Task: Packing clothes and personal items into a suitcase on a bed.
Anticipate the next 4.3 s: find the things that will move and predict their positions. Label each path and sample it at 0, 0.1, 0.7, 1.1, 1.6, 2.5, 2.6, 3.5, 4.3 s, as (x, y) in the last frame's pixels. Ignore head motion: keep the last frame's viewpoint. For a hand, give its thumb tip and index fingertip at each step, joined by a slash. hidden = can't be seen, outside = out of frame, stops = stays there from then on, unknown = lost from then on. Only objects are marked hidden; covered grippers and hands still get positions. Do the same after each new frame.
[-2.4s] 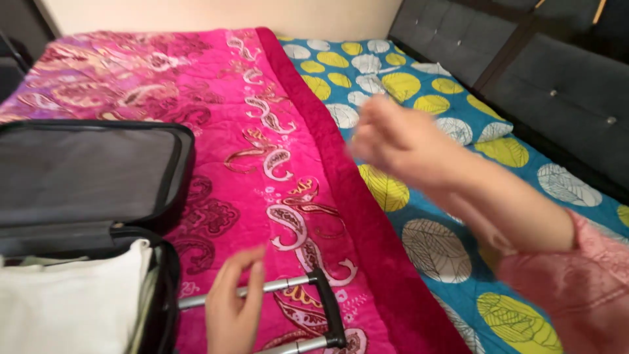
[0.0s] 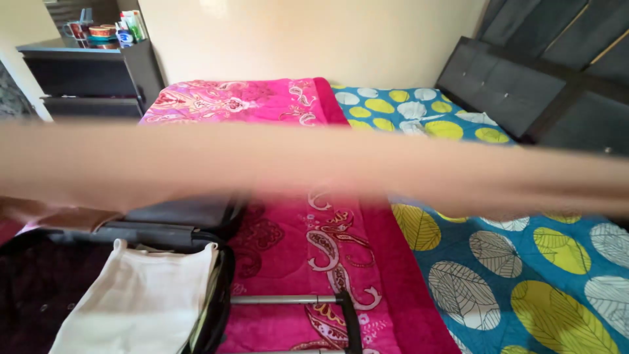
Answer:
tan-brown scarf: hidden hidden hidden (279, 295) (265, 298) (265, 296) (267, 298) (249, 307) (248, 309)

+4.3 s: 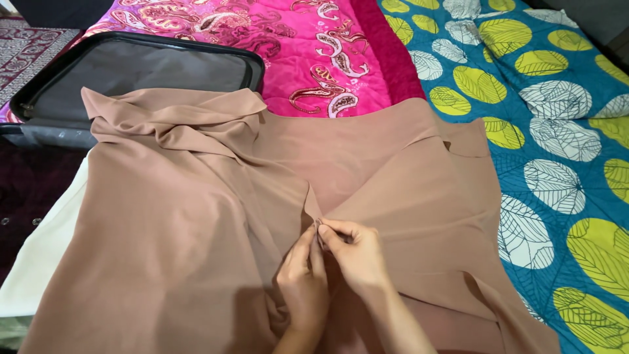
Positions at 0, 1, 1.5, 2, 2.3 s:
tan-brown scarf: (290, 226) (287, 225) (284, 232) (310, 238) (345, 236)
left hand: (313, 238)/(312, 225) (326, 239)/(324, 230) (327, 266)/(329, 261) (195, 265)/(196, 254) outside
right hand: (323, 228)/(319, 221) (337, 226)/(332, 222) (336, 253)/(336, 247) (507, 249)/(497, 245) outside/(619, 146)

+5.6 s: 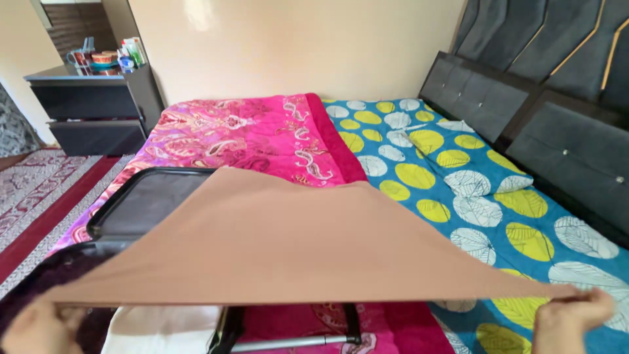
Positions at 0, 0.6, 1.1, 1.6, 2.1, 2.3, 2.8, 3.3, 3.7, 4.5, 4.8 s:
tan-brown scarf: (305, 246) (310, 285) (313, 267) (309, 265) (310, 268) (310, 268) (313, 269) (321, 265) (340, 221) (321, 254) (316, 146)
left hand: (45, 300)/(57, 292) (91, 328)/(86, 327) (292, 259)/(289, 254) (297, 255)/(297, 249) (296, 253)/(299, 250) (297, 250)/(298, 248) (301, 248)/(295, 241) (276, 274)/(270, 262) (229, 275)/(228, 280) (223, 158)/(235, 154) (189, 39)/(198, 28)

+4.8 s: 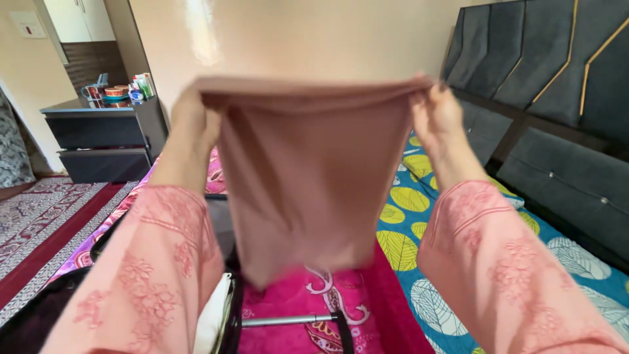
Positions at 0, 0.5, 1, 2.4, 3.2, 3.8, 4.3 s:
tan-brown scarf: (310, 172) (309, 218) (311, 262) (306, 281) (285, 288) (272, 307) (276, 299)
left hand: (205, 85)/(212, 76) (224, 216)/(223, 211) (230, 302)/(228, 302) (264, 320)/(242, 323) (230, 336)/(227, 348) outside outside
right hand: (438, 83)/(430, 79) (421, 206)/(413, 205) (395, 275)/(395, 273) (354, 318)/(346, 320) (300, 312)/(297, 312) (336, 303)/(331, 297) (331, 297)/(329, 295)

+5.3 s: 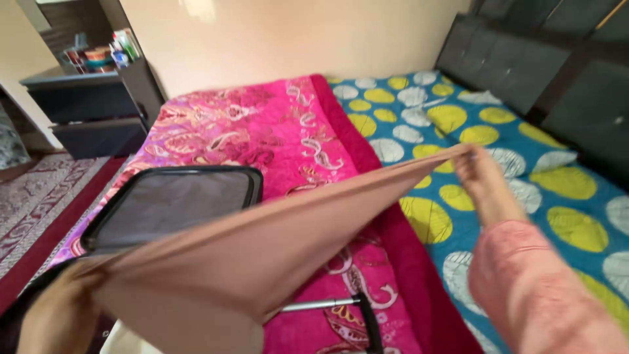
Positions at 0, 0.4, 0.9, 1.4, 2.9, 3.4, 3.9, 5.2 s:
tan-brown scarf: (251, 261) (348, 232) (328, 238) (339, 281) (341, 314) (335, 306) (334, 296) (346, 247)
left hand: (89, 281)/(100, 274) (63, 242)/(67, 214) (19, 177)/(42, 169) (189, 237)/(180, 247) (324, 302)/(321, 302) unknown
right hand: (469, 142)/(465, 146) outside outside (479, 189)/(486, 187) (334, 268)/(334, 270) (338, 249)/(345, 240) (345, 234)/(347, 228) (458, 78)/(445, 101)

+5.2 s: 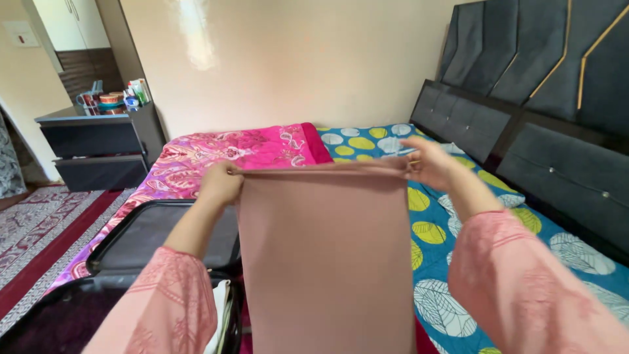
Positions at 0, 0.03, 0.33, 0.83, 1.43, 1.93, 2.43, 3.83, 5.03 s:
tan-brown scarf: (326, 261) (326, 259) (315, 217) (307, 311) (307, 295) (304, 307) (302, 297) (296, 297) (296, 297)
left hand: (238, 175)/(240, 175) (241, 177)/(243, 175) (239, 172)/(245, 175) outside/(247, 346) (242, 333)/(249, 326) (247, 296)/(248, 294) (255, 302)/(254, 290) (283, 300)/(277, 294) (267, 317)/(256, 303)
right hand: (403, 142)/(397, 156) (399, 146)/(395, 158) (388, 165)/(390, 159) (377, 329)/(376, 317) (387, 296)/(379, 296) (353, 267)/(347, 268) (350, 279)/(347, 268) (306, 290)/(309, 274) (331, 312)/(340, 295)

